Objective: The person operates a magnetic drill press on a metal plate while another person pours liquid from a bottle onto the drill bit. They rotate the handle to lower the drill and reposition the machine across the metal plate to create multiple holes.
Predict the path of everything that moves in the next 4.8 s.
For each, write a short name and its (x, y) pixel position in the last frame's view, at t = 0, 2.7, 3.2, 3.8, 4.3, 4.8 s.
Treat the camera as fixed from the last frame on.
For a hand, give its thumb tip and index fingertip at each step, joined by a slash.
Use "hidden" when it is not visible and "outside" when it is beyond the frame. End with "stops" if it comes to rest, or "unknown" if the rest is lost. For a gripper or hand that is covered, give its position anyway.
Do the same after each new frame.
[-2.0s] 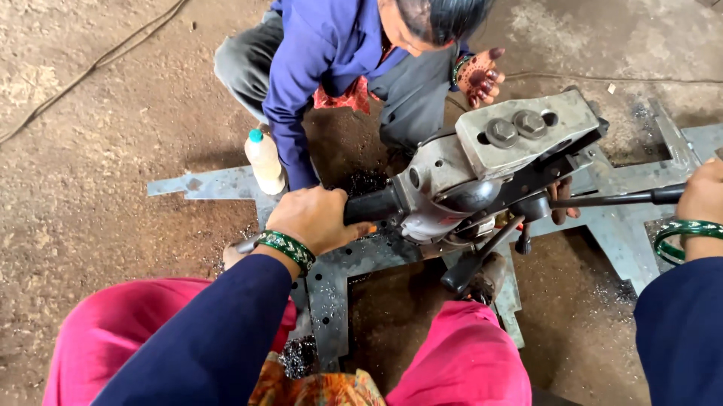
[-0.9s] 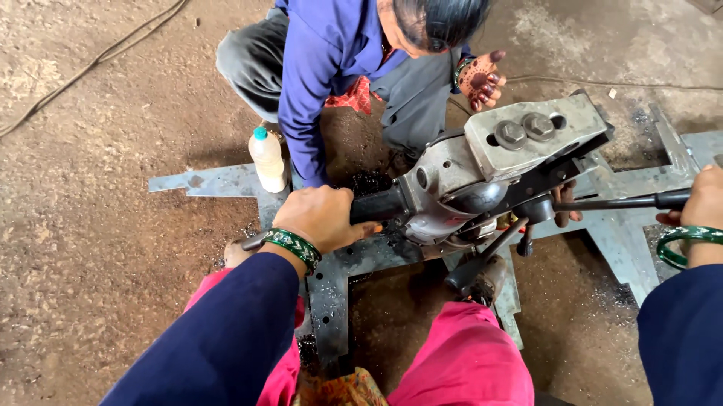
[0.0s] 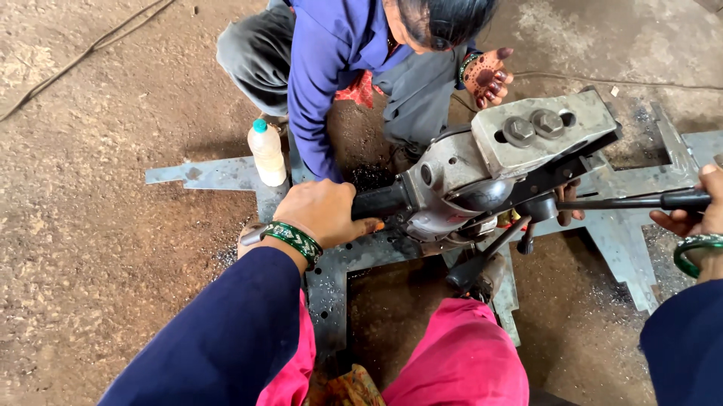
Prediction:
grey magnetic drill press: (497, 184) (462, 220) (424, 192) (418, 247) (386, 191) (369, 173)
left hand: (379, 226)/(342, 210) (289, 280)/(297, 251) (254, 203)/(255, 167) (252, 308)/(229, 271) (243, 137)/(234, 94) (260, 125)/(244, 78)

